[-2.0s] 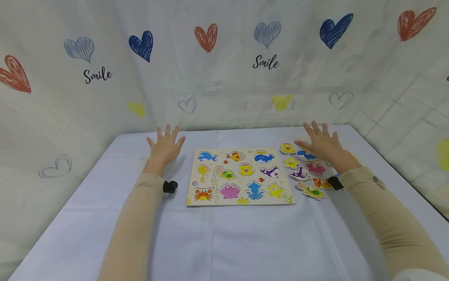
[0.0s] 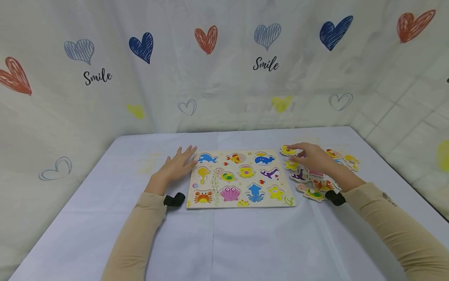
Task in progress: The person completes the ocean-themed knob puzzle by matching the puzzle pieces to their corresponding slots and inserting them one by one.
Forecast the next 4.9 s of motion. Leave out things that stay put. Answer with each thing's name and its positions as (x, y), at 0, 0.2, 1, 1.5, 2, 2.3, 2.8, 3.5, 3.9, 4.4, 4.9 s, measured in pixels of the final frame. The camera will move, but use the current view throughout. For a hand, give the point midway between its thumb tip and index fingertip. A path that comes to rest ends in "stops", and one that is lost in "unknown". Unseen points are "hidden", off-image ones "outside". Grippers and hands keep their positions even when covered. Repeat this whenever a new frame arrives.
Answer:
yellow starfish puzzle piece: (292, 165) (292, 165) (291, 165) (289, 166) (286, 169) (284, 174) (279, 184) (277, 192) stops
right hand: (295, 154) (296, 159) (298, 166) (294, 166) (291, 170) (289, 175) (285, 185) (281, 193) stops

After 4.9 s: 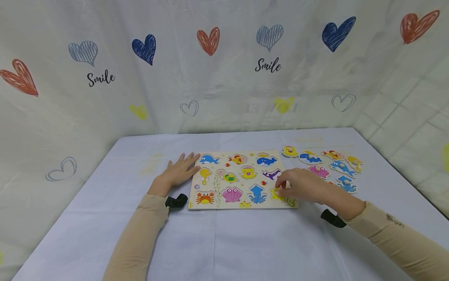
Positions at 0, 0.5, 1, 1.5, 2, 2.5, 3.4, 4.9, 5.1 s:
blue whale puzzle piece: (310, 158) (310, 158) (310, 158) (310, 158) (310, 158) (310, 158) (305, 151) (271, 155) (268, 156)
right hand: (282, 194) (292, 171) (305, 156) (312, 153) (316, 155) (315, 157) (312, 151) (277, 153) (274, 154)

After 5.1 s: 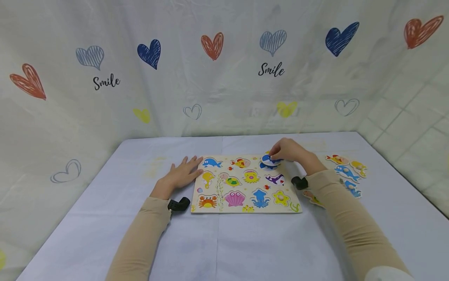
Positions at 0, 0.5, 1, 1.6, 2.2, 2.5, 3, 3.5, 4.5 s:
right hand: (277, 157) (274, 161) (274, 163) (273, 162) (273, 163) (273, 163) (276, 159) (290, 148) (300, 155)

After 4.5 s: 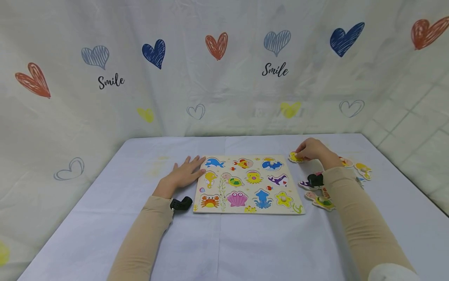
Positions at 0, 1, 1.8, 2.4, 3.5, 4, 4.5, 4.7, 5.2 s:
round yellow pufferfish puzzle piece: (296, 157) (286, 152) (264, 165) (256, 175) stops
right hand: (303, 156) (291, 152) (268, 166) (262, 174) (258, 177) (258, 177) (258, 177) (258, 175) (274, 167)

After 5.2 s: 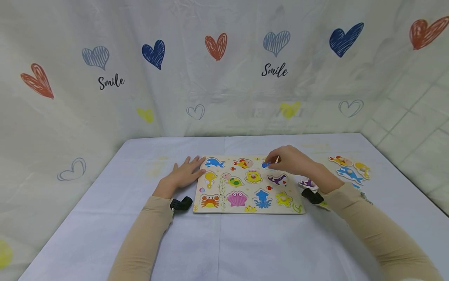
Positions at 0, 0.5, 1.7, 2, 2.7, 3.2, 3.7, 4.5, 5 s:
purple shark puzzle piece: (307, 183) (307, 183) (308, 185) (308, 184) (301, 180) (290, 181) (283, 181) (278, 180) (278, 181)
right hand: (274, 167) (296, 172) (317, 186) (317, 185) (309, 183) (300, 183) (294, 183) (287, 182) (285, 182)

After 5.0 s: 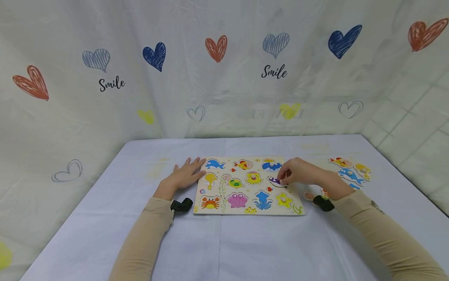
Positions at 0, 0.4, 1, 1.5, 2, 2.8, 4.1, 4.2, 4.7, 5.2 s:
green and yellow turtle puzzle piece: (311, 198) (311, 198) (311, 198) (311, 198) (311, 198) (322, 198) (310, 186) (306, 184) (282, 177) (261, 175)
right hand: (285, 183) (284, 184) (284, 184) (292, 182) (307, 189) (326, 202) (311, 190) (307, 189) (284, 183) (264, 179)

